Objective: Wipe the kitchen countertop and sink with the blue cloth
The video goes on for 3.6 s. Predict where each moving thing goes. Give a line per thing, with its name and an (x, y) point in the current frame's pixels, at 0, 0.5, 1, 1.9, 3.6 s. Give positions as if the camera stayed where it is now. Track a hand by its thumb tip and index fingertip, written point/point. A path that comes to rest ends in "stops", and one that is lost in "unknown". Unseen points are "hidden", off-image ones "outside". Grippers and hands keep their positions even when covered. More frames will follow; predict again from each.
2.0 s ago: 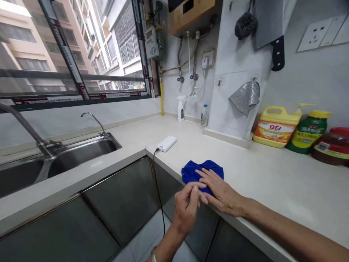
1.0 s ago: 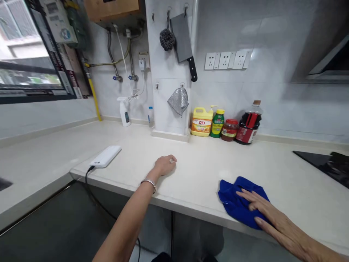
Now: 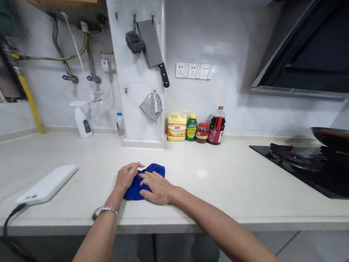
blue cloth: (145, 181) (177, 160) (192, 171) (178, 148) (277, 171)
left hand: (139, 163)/(143, 168) (146, 171)/(148, 168) (147, 173)/(150, 172) (150, 166)/(150, 170) (150, 161)/(147, 168)
right hand: (139, 196)/(139, 189) (172, 166)/(172, 161) (183, 181)/(183, 170) (170, 150)/(171, 145) (255, 164)/(263, 162)

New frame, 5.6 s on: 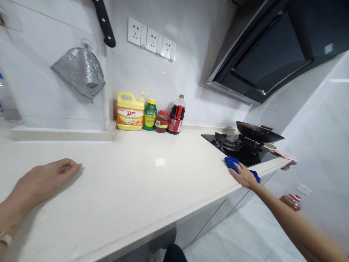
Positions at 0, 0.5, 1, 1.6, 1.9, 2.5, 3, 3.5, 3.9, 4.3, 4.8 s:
blue cloth: (242, 170) (203, 167) (108, 190) (151, 213) (160, 173) (115, 153) (61, 163) (57, 169) outside outside (22, 156)
left hand: (81, 164)/(74, 171) (82, 165)/(77, 174) (81, 164)/(79, 172) (73, 167)/(77, 174) (71, 169)/(74, 177) (51, 165)/(57, 169) (54, 161)/(59, 150) (82, 170)/(80, 162) (26, 162)/(24, 156) (5, 152)/outside (55, 151)/(47, 147)
right hand: (230, 170)/(233, 163) (191, 170)/(195, 160) (80, 225)/(92, 187) (159, 235)/(141, 219) (153, 184)/(149, 173) (87, 162)/(102, 150) (91, 166)/(79, 161) outside outside unknown

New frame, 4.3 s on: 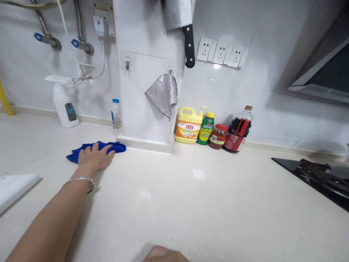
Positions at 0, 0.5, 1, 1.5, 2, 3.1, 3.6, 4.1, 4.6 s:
blue cloth: (96, 152) (122, 155) (162, 158) (172, 191) outside (42, 225) outside outside outside
left hand: (115, 149)/(110, 144) (138, 153)/(133, 149) (174, 164)/(172, 157) (182, 208)/(186, 191) outside (70, 230)/(76, 206) outside/(155, 261) outside outside

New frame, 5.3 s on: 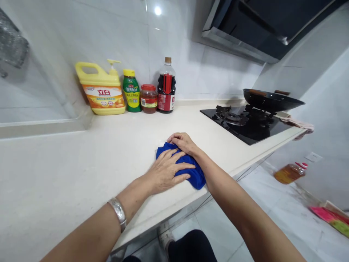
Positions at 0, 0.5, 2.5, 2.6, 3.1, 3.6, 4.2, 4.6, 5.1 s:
blue cloth: (181, 164) (177, 166) (238, 159) (224, 162) (237, 149) (228, 137) (197, 167) (209, 177) (228, 164)
left hand: (188, 177)/(194, 169) (134, 130)/(140, 132) (155, 142)/(157, 147) (161, 146)/(163, 150) (163, 152)/(164, 157) unknown
right hand: (172, 142)/(167, 143) (156, 162)/(156, 148) (229, 153)/(227, 145) (213, 162)/(209, 149) (226, 141)/(222, 136) (219, 129)/(218, 125) (179, 168)/(175, 152) (197, 181)/(188, 164) (216, 157)/(212, 148)

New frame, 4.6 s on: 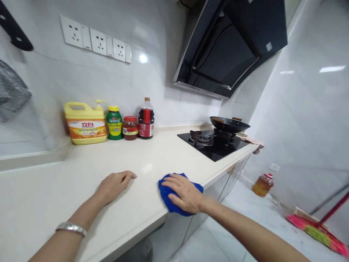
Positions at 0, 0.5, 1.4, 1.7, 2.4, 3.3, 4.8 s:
blue cloth: (180, 194) (199, 181) (158, 218) (138, 236) (211, 177) (168, 157) (117, 213)
left hand: (131, 174)/(134, 179) (112, 185)/(117, 186) (107, 182)/(109, 183) (105, 184)/(107, 183) (104, 179)/(105, 180) (105, 188)/(112, 186) (86, 185)/(90, 185)
right hand: (169, 198)/(163, 184) (188, 176)/(186, 168) unknown

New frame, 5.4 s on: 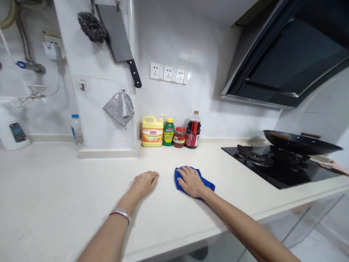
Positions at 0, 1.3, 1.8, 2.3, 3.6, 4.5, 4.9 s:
blue cloth: (193, 182) (194, 190) stops
left hand: (156, 177)/(158, 176) (182, 179)/(192, 167) (172, 177)/(184, 162) (177, 169)/(172, 159) (187, 186)/(191, 179) (186, 190)/(189, 182) (184, 190)/(189, 182)
right hand: (178, 180)/(177, 171) (179, 178)/(175, 182) (179, 185)/(175, 167) (180, 189)/(174, 166) (178, 183)/(176, 185) (176, 187)/(177, 189) (175, 189)/(177, 191)

